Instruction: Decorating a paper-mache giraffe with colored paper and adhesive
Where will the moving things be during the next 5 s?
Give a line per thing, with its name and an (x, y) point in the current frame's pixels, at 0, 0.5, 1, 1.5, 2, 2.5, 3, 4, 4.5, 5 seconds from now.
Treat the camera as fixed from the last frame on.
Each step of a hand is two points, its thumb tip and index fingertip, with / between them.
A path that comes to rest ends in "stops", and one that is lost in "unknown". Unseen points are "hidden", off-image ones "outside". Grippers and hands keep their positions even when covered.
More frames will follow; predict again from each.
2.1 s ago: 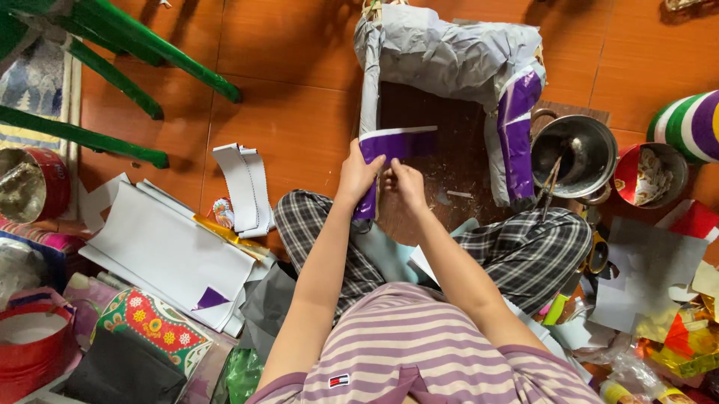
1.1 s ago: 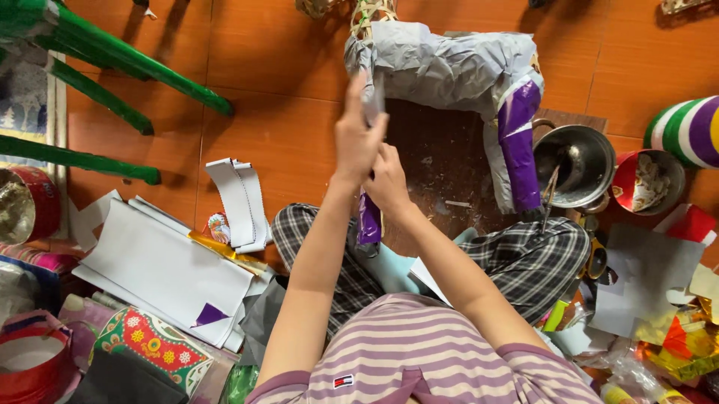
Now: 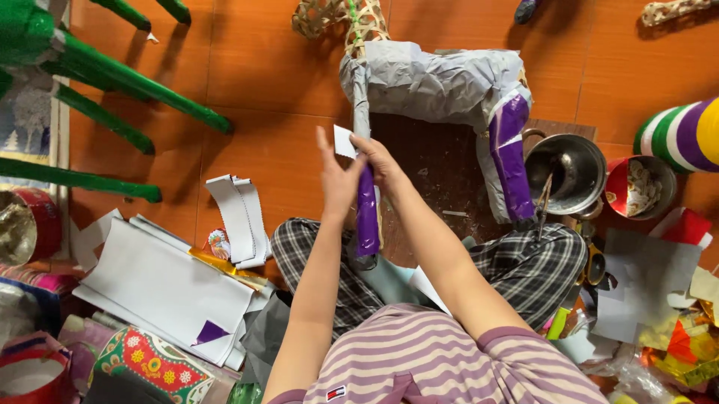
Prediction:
paper-mache giraffe figure: (430, 88) (414, 82) (409, 76) (413, 78) (425, 87) (431, 84) (429, 85) (427, 78) stops
short purple paper strip: (348, 144) (352, 153) (343, 136) (352, 133) (357, 143) (359, 146) (364, 152) (365, 137) stops
metal glue tongs: (544, 202) (544, 202) (558, 173) (557, 188) (397, 158) (372, 153) (546, 167) (559, 195) stops
left hand: (369, 152)/(320, 125) (362, 148)/(355, 119) (364, 145)/(361, 126) (367, 145)/(364, 125) (341, 142)/(341, 125) (337, 141)/(340, 126) (328, 137)/(336, 120) (374, 168)/(348, 148) (369, 167)/(349, 152) (367, 165)/(343, 154)
right hand: (349, 137)/(350, 137) (516, 177)/(510, 171) (556, 199)/(562, 194) (579, 229)/(571, 215) (427, 202)/(418, 180) (391, 189)/(383, 170) (548, 215)/(549, 205) (372, 123)/(371, 132) (358, 139)/(355, 148) (337, 113)/(345, 116)

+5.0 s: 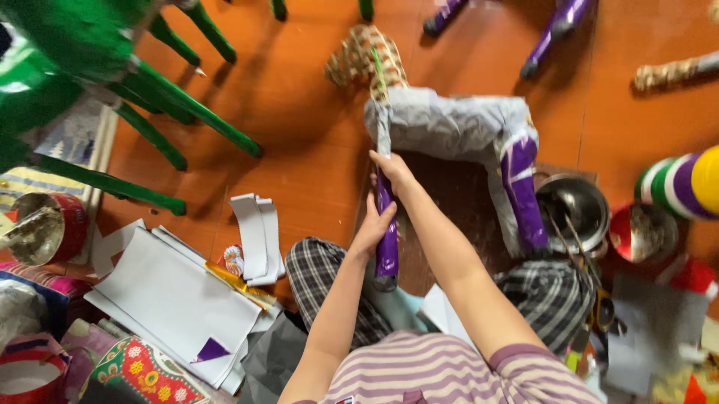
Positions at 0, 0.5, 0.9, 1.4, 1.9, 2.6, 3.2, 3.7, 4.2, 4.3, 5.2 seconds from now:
paper-mache giraffe figure: (449, 129) (439, 152) (410, 148) (323, 91) (351, 131) (363, 131) stops
short purple paper strip: (383, 180) (389, 183) (400, 137) (424, 175) (405, 192) (408, 170) stops
gray paper sheet with yellow stain: (654, 334) (654, 334) (654, 334) (654, 334) (654, 334) (654, 334) (686, 341) (713, 342) stops
black paper sheet: (275, 353) (275, 353) (275, 353) (275, 353) (275, 353) (275, 353) (275, 353) (275, 353) (275, 353) (275, 353) (281, 373)
left hand: (396, 202)/(372, 191) (358, 234)/(359, 224) (352, 261)/(387, 240) (379, 286)/(372, 232) (396, 209)/(393, 190) (342, 235)/(344, 227) (366, 235)/(363, 229) (278, 262)/(272, 258) (236, 334)/(236, 336) (237, 345)/(234, 343) (314, 319)/(323, 322)
right hand: (367, 153)/(373, 156) (408, 246)/(377, 258) (429, 235)/(398, 222) (405, 294)/(405, 268) (384, 271)/(394, 248) (698, 348)/(692, 347) (633, 356)/(645, 348) (613, 302)/(609, 292) (615, 299)/(614, 291) (615, 298)/(613, 291) (482, 260)/(469, 246)

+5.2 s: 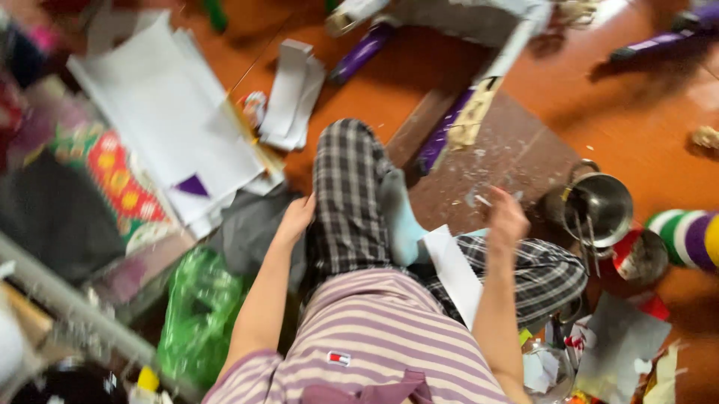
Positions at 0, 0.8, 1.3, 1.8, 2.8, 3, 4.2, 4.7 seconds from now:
black paper sheet: (258, 230) (421, 198) (405, 222) (417, 222) (414, 215) (413, 206) (441, 160) (444, 175)
left hand: (317, 193)/(318, 204) (426, 204)/(443, 174) (392, 172)/(400, 157) (388, 191)/(387, 183) (418, 192)/(413, 195) (408, 178)/(408, 180) (445, 170)/(430, 147) (466, 154)/(451, 144)
right hand: (501, 201)/(494, 186) (478, 220)/(510, 175) (454, 215)/(458, 210) (462, 222)/(462, 221) (442, 219)/(452, 201) (464, 198)/(463, 195) (472, 162)/(469, 164) (464, 160)/(467, 158)

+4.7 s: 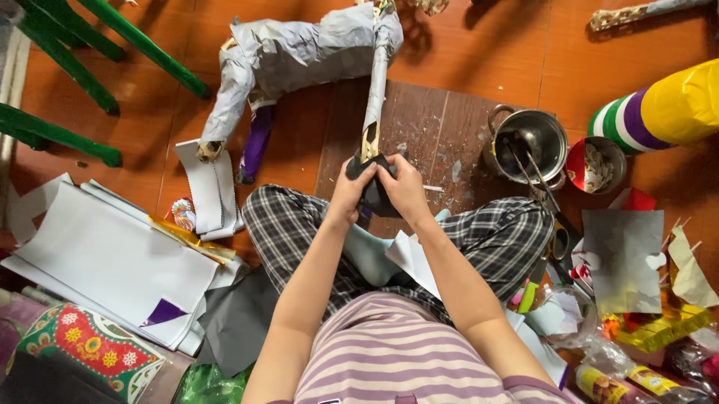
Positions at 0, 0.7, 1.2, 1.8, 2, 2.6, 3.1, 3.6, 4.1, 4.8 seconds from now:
paper-mache giraffe figure: (315, 54) (307, 78) (313, 70) (305, 89) (310, 83) (332, 54) (332, 45) (322, 53) (309, 78) (311, 88)
black paper sheet: (373, 185) (391, 182) (377, 181) (369, 189) (366, 189) (365, 193) (368, 194) (372, 193) (368, 208) (370, 221)
long purple paper strip with white back: (413, 261) (413, 261) (413, 261) (413, 261) (440, 271) (540, 174) (521, 180) (512, 177) (457, 244) (458, 235)
left hand: (376, 162)/(362, 156) (391, 164)/(377, 149) (389, 170)/(378, 161) (392, 178)/(378, 166) (384, 177)/(371, 172) (385, 182)/(374, 180) (383, 182)/(373, 180) (389, 179)/(383, 178) (361, 172)/(355, 160) (354, 186)/(354, 194)
right hand: (378, 168)/(380, 164) (379, 247)/(381, 239) (383, 198)/(402, 166) (388, 203)/(387, 172) (424, 257)/(438, 247) (537, 167)/(539, 162) (496, 149)/(500, 142) (498, 151)/(502, 137) (376, 202)/(368, 180) (397, 228)/(387, 255)

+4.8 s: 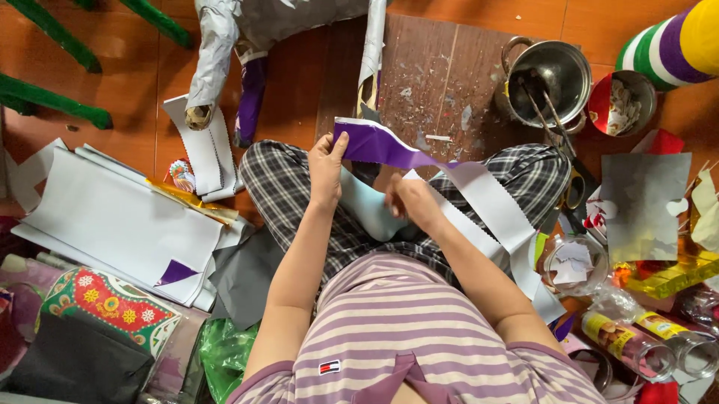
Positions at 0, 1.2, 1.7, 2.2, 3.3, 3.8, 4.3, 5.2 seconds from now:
paper-mache giraffe figure: (292, 17) (297, 20) (292, 4) (297, 3) outside outside outside outside
black paper sheet: (366, 168) hidden (378, 110) (378, 164) hidden (373, 174) (376, 171) (358, 167)
long purple paper strip with white back: (455, 174) (459, 166) (457, 154) (389, 166) (478, 90) (430, 102) (411, 113) (393, 87)
left hand: (347, 131)/(348, 140) (384, 156)/(355, 118) (396, 151)/(366, 112) (365, 127)/(366, 117) (415, 111)/(414, 67) (391, 139)/(372, 119) (383, 123)/(342, 90) (383, 116)/(362, 90)
right hand: (394, 175)/(385, 204) (383, 148)/(383, 159) (403, 151)/(393, 168) (360, 111)/(360, 123) (391, 125)/(393, 135) (409, 127)/(393, 141) (358, 108)/(361, 115) (401, 102)/(402, 103)

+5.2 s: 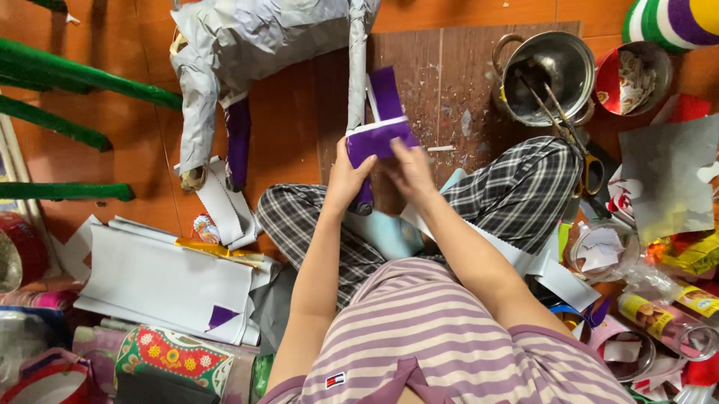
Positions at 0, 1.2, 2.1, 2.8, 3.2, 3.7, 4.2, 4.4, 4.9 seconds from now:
paper-mache giraffe figure: (270, 36) (264, 63) (253, 64) (254, 57) (260, 54) (256, 60) (252, 68) stops
black paper sheet: (362, 206) (380, 210) (371, 213) (371, 212) (373, 213) (369, 219) stops
long purple paper strip with white back: (380, 132) (421, 136) (372, 59) (351, 137) (341, 128) (361, 106) (364, 105) (350, 119) (333, 110)
left hand: (376, 157)/(351, 133) (394, 164)/(354, 129) (402, 90)/(393, 39) (380, 149)/(343, 108) (380, 159)/(332, 110) (377, 81)/(331, 24) (357, 120)/(345, 115) (368, 131)/(331, 101) (321, 95)/(276, 66)
right hand: (392, 136)/(393, 134) (345, 135)/(360, 115) (357, 140)/(362, 125) (333, 110)/(336, 113) (336, 95)/(336, 115) (363, 123)/(359, 137) (360, 111)/(365, 139) (353, 103)/(345, 110) (325, 89)/(341, 61)

